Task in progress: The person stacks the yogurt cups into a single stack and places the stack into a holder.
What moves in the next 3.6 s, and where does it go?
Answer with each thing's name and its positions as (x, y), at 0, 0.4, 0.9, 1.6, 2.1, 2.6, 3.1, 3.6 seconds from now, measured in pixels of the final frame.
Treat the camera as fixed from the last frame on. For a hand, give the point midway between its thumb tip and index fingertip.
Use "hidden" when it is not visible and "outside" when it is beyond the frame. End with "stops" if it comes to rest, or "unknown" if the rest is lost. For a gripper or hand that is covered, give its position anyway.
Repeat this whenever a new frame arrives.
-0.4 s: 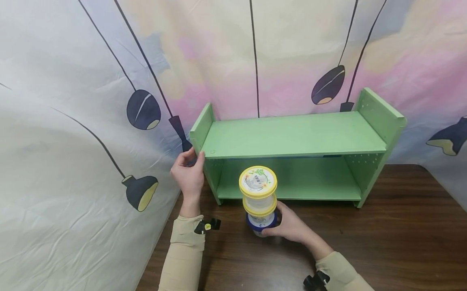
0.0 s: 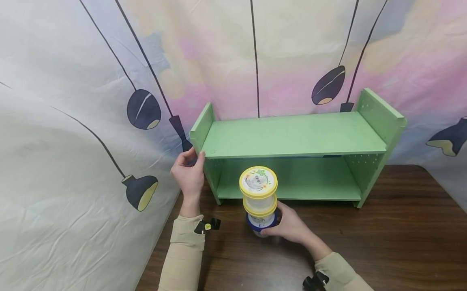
stack of three yogurt cups: (260, 203) (259, 203) (264, 195) (271, 173) (276, 156) (279, 136) (282, 112) (283, 108)
right hand: (257, 218) (256, 217) (260, 210) (267, 194) (272, 180) (274, 162) (276, 141) (276, 136)

